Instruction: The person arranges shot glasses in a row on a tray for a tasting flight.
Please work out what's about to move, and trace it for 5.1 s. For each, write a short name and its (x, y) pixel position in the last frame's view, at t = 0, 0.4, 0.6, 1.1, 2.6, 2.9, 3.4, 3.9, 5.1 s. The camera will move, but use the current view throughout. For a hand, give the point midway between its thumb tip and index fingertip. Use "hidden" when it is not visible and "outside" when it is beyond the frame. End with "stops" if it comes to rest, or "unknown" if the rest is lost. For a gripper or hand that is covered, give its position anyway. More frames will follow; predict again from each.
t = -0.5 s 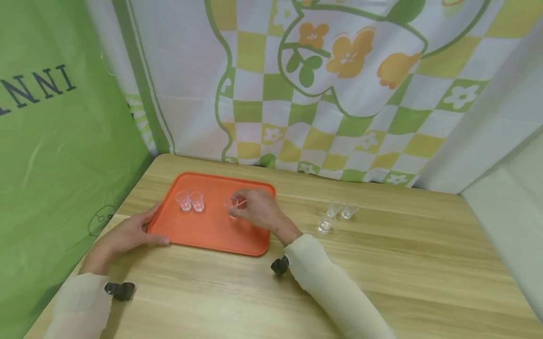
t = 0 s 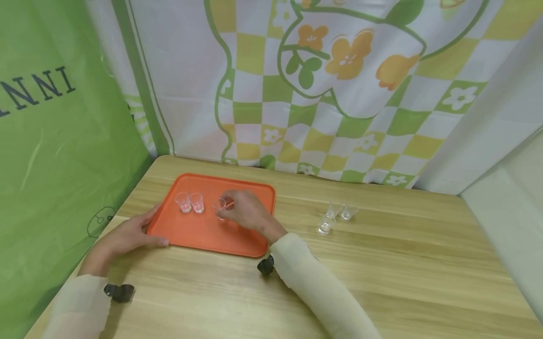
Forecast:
clear shot glass: (220, 210) (216, 209) (215, 209) (215, 208) (211, 204) stops
right hand: (223, 209) (218, 208) (218, 209) (217, 208) (215, 206) (217, 204) (227, 199) (243, 196) (321, 207)

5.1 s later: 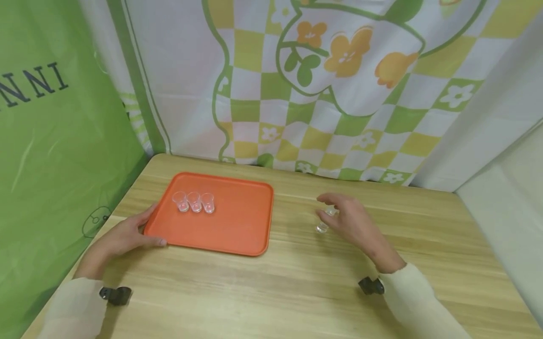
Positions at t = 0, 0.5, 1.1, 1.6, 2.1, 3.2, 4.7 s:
clear shot glass: (322, 224) (322, 224) (322, 224) (325, 223) (325, 223) (294, 216) (230, 208)
right hand: (319, 206) (325, 212) (326, 216) (327, 218) (326, 218) (294, 209) (230, 203)

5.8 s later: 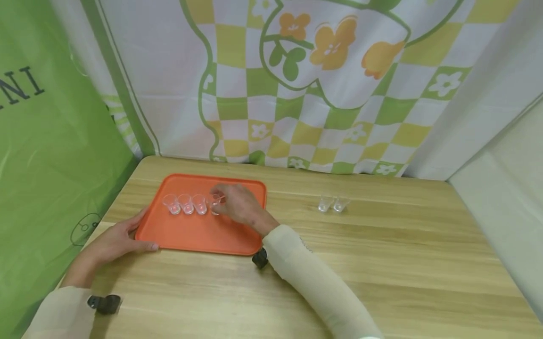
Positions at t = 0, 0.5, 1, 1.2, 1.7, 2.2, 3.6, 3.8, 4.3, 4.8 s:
right hand: (216, 200) (216, 201) (230, 194) (235, 193) (251, 189) (273, 191) (337, 196) (342, 196) stops

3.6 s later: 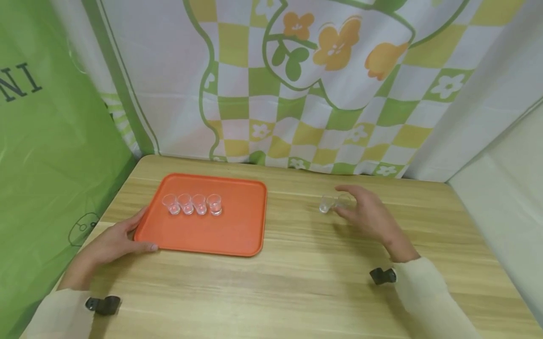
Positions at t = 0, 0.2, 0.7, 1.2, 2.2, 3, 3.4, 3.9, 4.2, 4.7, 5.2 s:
clear shot glass: (340, 204) (340, 204) (340, 203) (341, 204) (343, 207) (335, 209) (325, 210) (300, 206) (286, 206) (269, 207) (253, 206)
right hand: (338, 197) (343, 197) (346, 200) (344, 200) (346, 202) (339, 206) (328, 207) (301, 203) (286, 204) (270, 204) (253, 206)

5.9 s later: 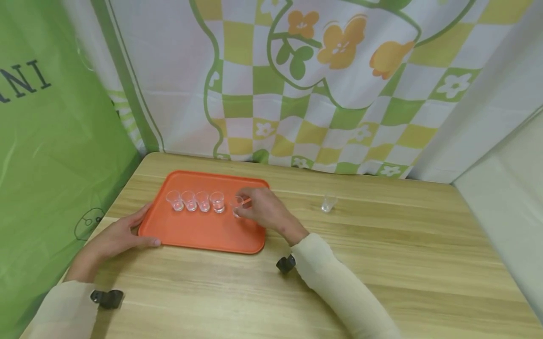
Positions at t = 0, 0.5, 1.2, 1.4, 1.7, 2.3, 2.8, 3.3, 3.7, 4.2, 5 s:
right hand: (239, 206) (236, 203) (235, 203) (235, 203) (234, 203) (237, 202) (250, 196) (265, 194) (280, 188) (304, 179) (326, 186)

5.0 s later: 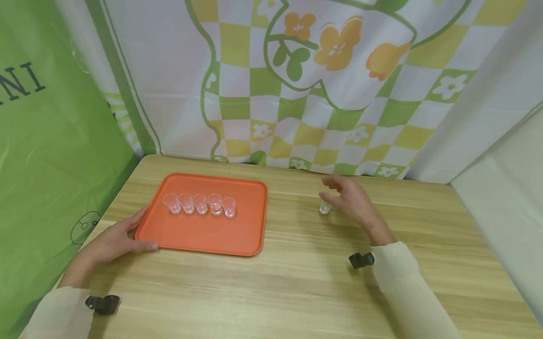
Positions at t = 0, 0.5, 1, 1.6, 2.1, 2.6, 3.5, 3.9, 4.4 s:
clear shot glass: (326, 205) (326, 205) (326, 205) (327, 205) (325, 204) (312, 202) (261, 204) (248, 209) (246, 210)
right hand: (324, 187) (326, 193) (329, 198) (330, 201) (328, 200) (316, 198) (262, 203) (251, 206) (248, 207)

